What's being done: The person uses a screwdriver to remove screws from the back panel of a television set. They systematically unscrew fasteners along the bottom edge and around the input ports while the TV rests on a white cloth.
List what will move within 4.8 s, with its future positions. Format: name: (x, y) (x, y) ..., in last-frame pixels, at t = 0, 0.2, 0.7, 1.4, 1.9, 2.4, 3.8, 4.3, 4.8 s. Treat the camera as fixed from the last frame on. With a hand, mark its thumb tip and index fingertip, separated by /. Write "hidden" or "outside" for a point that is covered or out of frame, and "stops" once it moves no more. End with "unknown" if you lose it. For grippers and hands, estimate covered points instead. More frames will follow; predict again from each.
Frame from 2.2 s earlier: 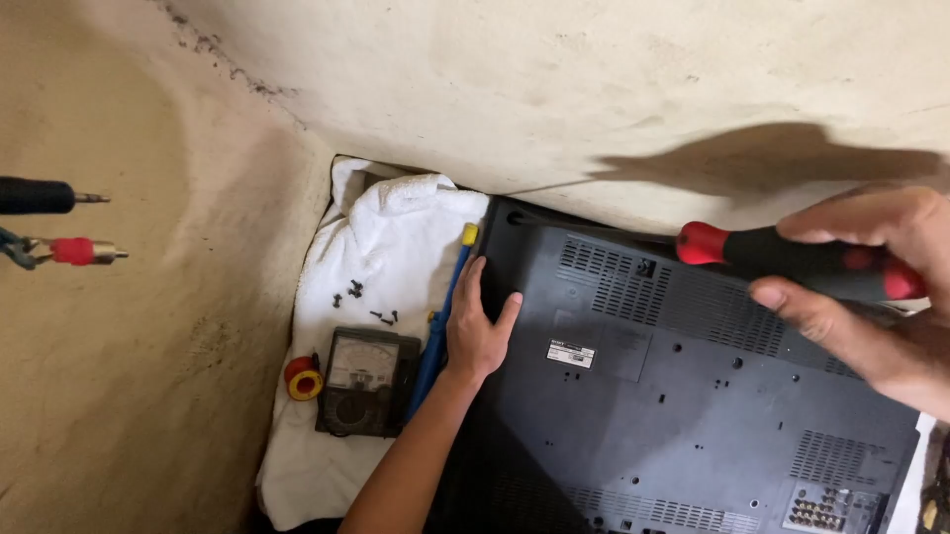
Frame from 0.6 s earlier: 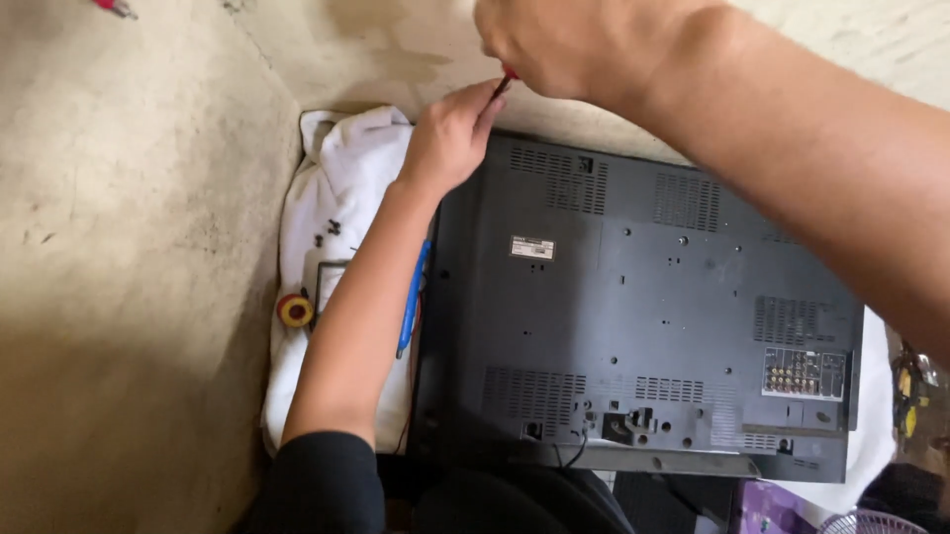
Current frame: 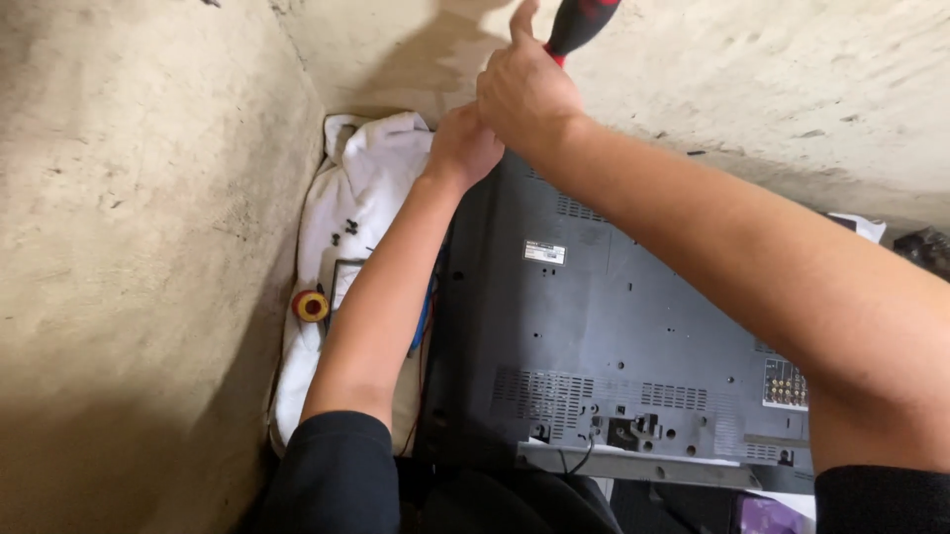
long screwdriver with red and black handle: (557, 53) (542, 45) (543, 42) (565, 54) (574, 46) (632, 38) (922, 510) outside outside
left hand: (500, 123)/(500, 127) (515, 105)/(507, 66) (508, 107)/(502, 92) (467, 174)/(451, 168) (454, 196)/(446, 191) (443, 175)/(458, 180) (674, 344)/(692, 364) (684, 404)/(673, 396) (626, 444)/(623, 430)
right hand: (520, 104)/(531, 99) (520, 109)/(530, 97) (528, 116)/(523, 109) (516, 121)/(522, 122) (520, 115)/(527, 123) (540, 123)/(540, 111) outside outside outside

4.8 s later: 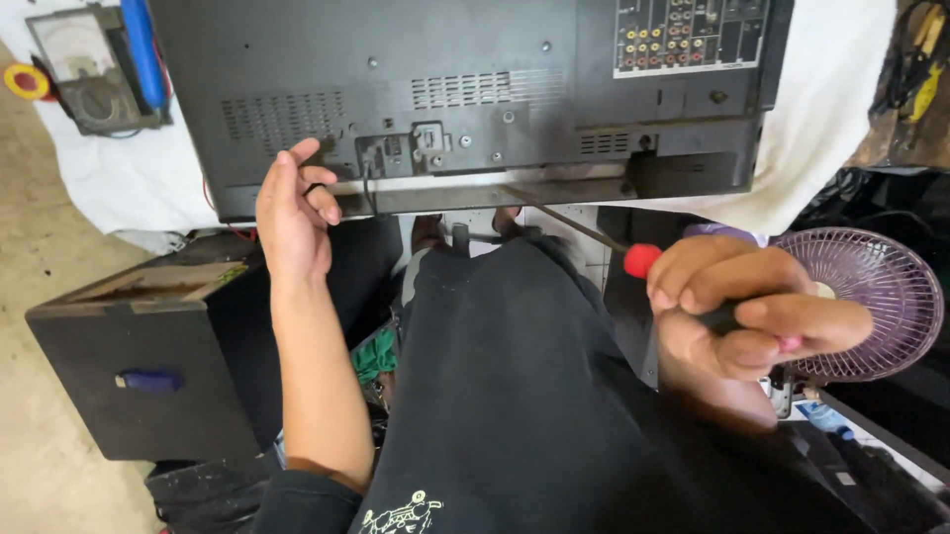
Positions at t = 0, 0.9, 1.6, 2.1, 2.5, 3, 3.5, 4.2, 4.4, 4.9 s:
long screwdriver with red and black handle: (643, 261) (622, 350) (571, 314) (562, 297) (568, 310) (604, 307) (606, 300) (523, 344) (488, 344) (462, 373)
left hand: (283, 156)/(312, 145) (386, 273)/(396, 245) (383, 249)/(367, 239) (393, 201)/(402, 187) (378, 168)/(390, 159) (397, 178)/(407, 162) (392, 242)/(388, 237) (438, 236)/(431, 251) (449, 232)/(459, 217) (382, 209)/(403, 209)
right hand: (761, 346)/(768, 317) (704, 482)/(685, 411) (602, 432)/(634, 358) (663, 435)/(643, 360) (645, 436)/(667, 397) (711, 393)/(722, 381) (731, 395)/(704, 366) (600, 495)/(604, 430) (563, 438)/(573, 427) outside/(526, 471)

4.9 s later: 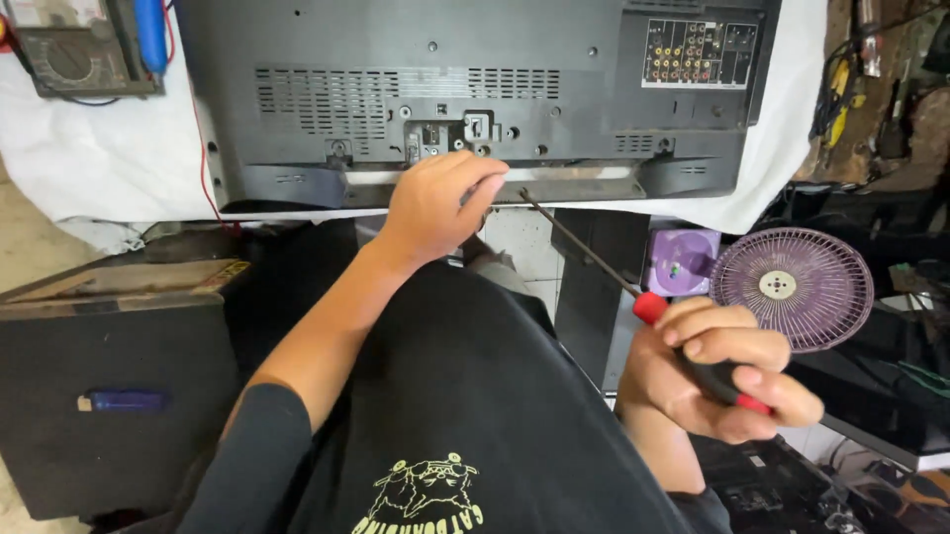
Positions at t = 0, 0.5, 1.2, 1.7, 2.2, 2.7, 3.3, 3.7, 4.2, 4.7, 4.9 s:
long screwdriver with red and black handle: (650, 309) (592, 311) (645, 285) (687, 306) (642, 238) (615, 232) (593, 221) (588, 198) (605, 246) (661, 273) (681, 285)
left hand: (495, 173)/(506, 177) (533, 199)/(538, 201) (594, 263)/(596, 257) (613, 279)/(629, 270) (564, 239)/(579, 230) (573, 236)/(568, 221) (561, 213)/(558, 205) (559, 202)/(546, 204) (555, 219)/(535, 196) (515, 205)/(515, 191) (521, 205)/(522, 197)
right hand: (771, 438)/(748, 385) (684, 443)/(653, 397) (752, 388)/(689, 314) (906, 380)/(711, 339) (808, 287)/(633, 245) (606, 248)/(601, 218) (570, 238)/(581, 232) (569, 226)/(586, 236) (575, 229)/(579, 221) (612, 240)/(602, 225) (620, 246)/(610, 230)

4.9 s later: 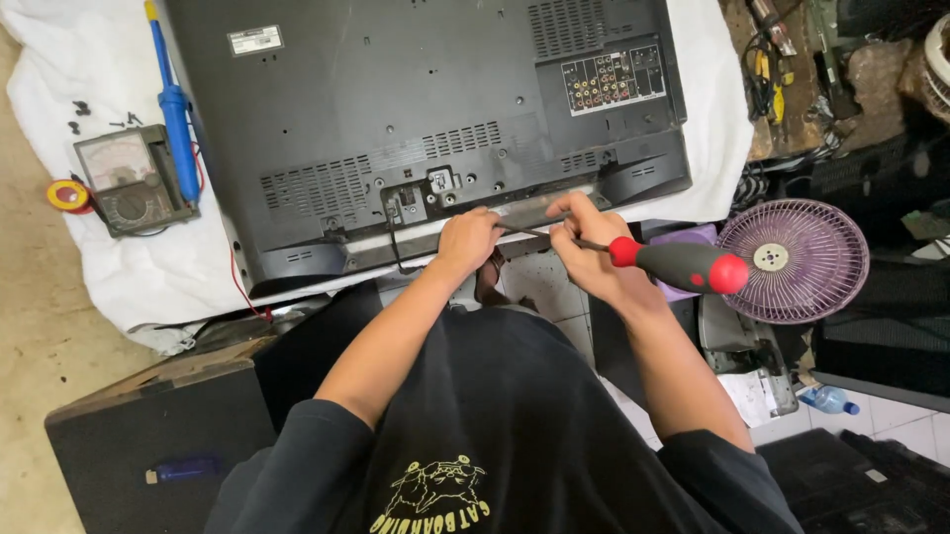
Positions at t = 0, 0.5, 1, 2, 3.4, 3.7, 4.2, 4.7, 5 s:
long screwdriver with red and black handle: (623, 251) (696, 192) (712, 260) (702, 277) (716, 70) (830, 182) (823, 253) (754, 250) (758, 272)
left hand: (498, 232)/(499, 226) (176, 177)/(172, 180) (83, 119)/(67, 117) (270, 42)/(263, 45) (784, 18)/outside (487, 66)/(481, 59) (537, 121)/(537, 117) (644, 83)/(646, 82) (640, 79)/(636, 83)
right hand: (560, 230)/(551, 221) (704, 180)/(695, 183) (616, 195)/(616, 193) (617, 219)/(612, 218) (594, 110)/(604, 116) (700, 164)/(694, 172) (722, 214)/(712, 213) (697, 204)/(687, 217) (695, 215)/(684, 224)

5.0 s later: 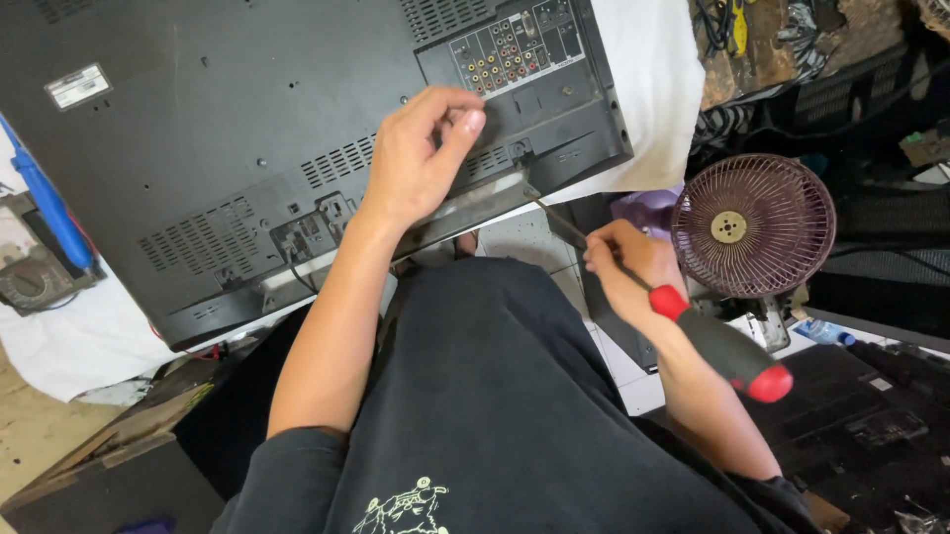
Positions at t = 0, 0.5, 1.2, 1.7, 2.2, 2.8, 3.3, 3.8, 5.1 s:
long screwdriver with red and black handle: (667, 301) (640, 323) (689, 240) (628, 227) (627, 257) (608, 231) (617, 241) (640, 213) (702, 236)
left hand: (475, 117)/(484, 109) (504, 139)/(506, 134) (755, 255)/(765, 238) (590, 238)/(601, 203) (578, 234)/(602, 203) (599, 225)/(573, 216) (594, 225)/(582, 208) (590, 211)/(579, 207) (511, 214)/(508, 199)
right hand: (597, 238)/(588, 246) (586, 260)/(579, 263) (750, 194)/(711, 159) (798, 261)/(638, 219) (714, 367)/(715, 252) (591, 231)/(593, 220) (587, 230)/(591, 195) (580, 198)/(582, 183) (601, 215)/(600, 210)

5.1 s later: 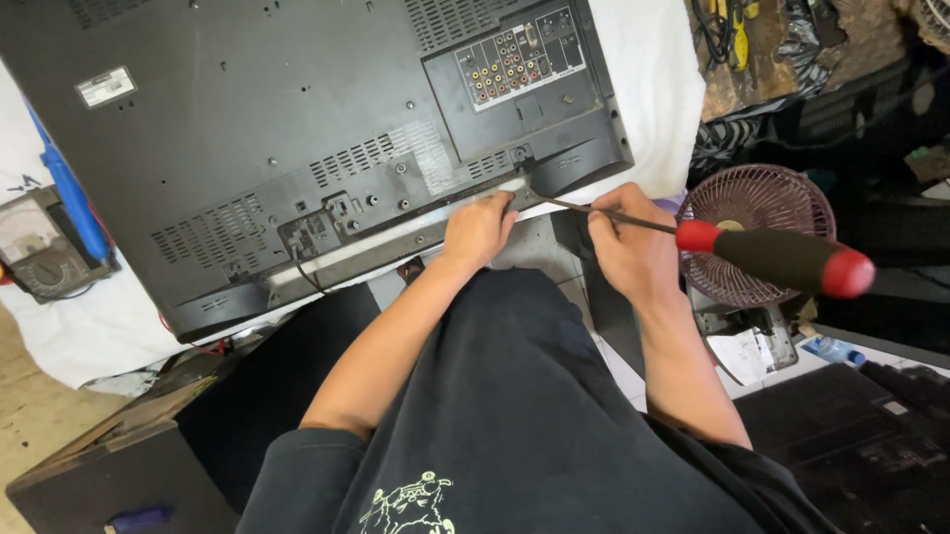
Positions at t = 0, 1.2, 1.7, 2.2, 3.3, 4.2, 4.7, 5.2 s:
long screwdriver with red and black handle: (696, 237) (700, 261) (622, 193) (611, 202) (594, 179) (589, 195) (595, 172) (620, 156)
left hand: (512, 217)/(509, 202) (486, 197)/(493, 204) (641, 122)/(644, 159) (529, 122)/(532, 117) (561, 181)/(556, 182) (573, 181)/(550, 189) (580, 168)/(558, 160) (572, 172)/(565, 168)
right hand: (598, 216)/(597, 211) (600, 207)/(596, 209) (604, 212)/(617, 164) (762, 309)/(671, 278) (696, 144)/(584, 162) (713, 115)/(560, 98) (549, 171)/(559, 162) (580, 148)/(570, 130)

